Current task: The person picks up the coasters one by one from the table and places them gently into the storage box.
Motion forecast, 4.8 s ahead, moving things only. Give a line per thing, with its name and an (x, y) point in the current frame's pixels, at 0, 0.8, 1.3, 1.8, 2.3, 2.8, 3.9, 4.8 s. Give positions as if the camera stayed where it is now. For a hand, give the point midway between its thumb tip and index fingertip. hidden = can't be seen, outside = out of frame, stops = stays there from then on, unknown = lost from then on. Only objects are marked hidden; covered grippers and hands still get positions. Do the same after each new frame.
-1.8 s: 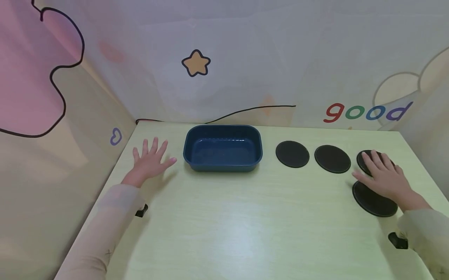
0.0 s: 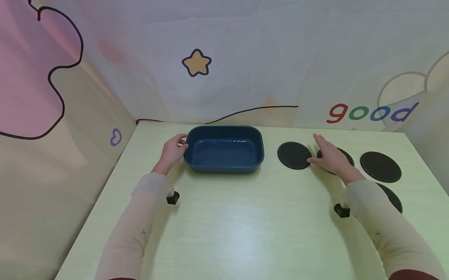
round black coaster: (295, 156) (295, 156) (294, 156) (294, 157) (294, 156) (295, 156) (273, 139) (237, 142)
right hand: (307, 147) (298, 146) (297, 147) (298, 151) (300, 150) (302, 147) (285, 134) (252, 136)

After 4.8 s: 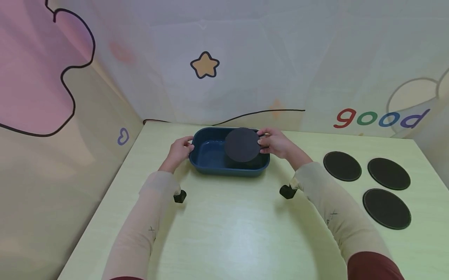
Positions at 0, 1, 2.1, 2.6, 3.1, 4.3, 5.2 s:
round black coaster: (243, 145) (230, 151) (229, 156) stops
right hand: (258, 139) (243, 143) (266, 139) (293, 142) (311, 147) (334, 155) (335, 161)

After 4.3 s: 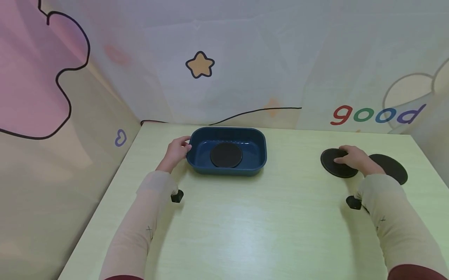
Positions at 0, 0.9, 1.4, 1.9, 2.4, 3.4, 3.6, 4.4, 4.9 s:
round black coaster: (340, 163) (337, 168) (336, 171) (335, 173) (334, 174) (332, 175) (333, 174) (312, 156) (294, 148)
right hand: (331, 153) (332, 159) (333, 162) (333, 163) (332, 165) (333, 161) (336, 159) (322, 145) (303, 136)

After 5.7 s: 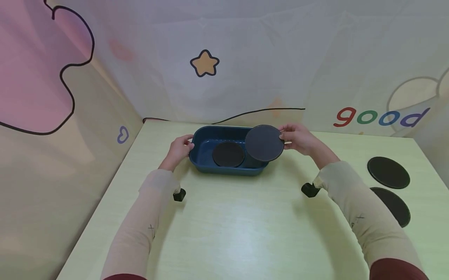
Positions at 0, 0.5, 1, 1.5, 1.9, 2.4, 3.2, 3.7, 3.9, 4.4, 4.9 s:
round black coaster: (265, 143) (251, 143) (239, 146) (231, 148) (229, 150) stops
right hand: (277, 134) (264, 135) (253, 139) (245, 140) (243, 143) (244, 145) (250, 139) (268, 140) (276, 141) (296, 145) (312, 147)

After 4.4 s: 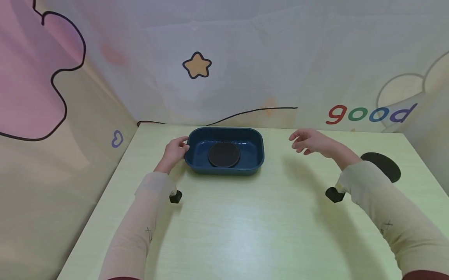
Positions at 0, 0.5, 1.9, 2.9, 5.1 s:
right hand: (289, 143) (305, 145) (354, 164) (368, 179) (369, 184)

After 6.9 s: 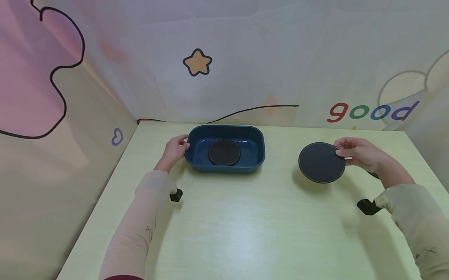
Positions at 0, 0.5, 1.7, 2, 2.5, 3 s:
round black coaster: (322, 163) (300, 157) (248, 142) (240, 144) (230, 144) (225, 146)
right hand: (328, 148) (309, 144) (262, 135) (253, 136) (244, 136) (239, 139)

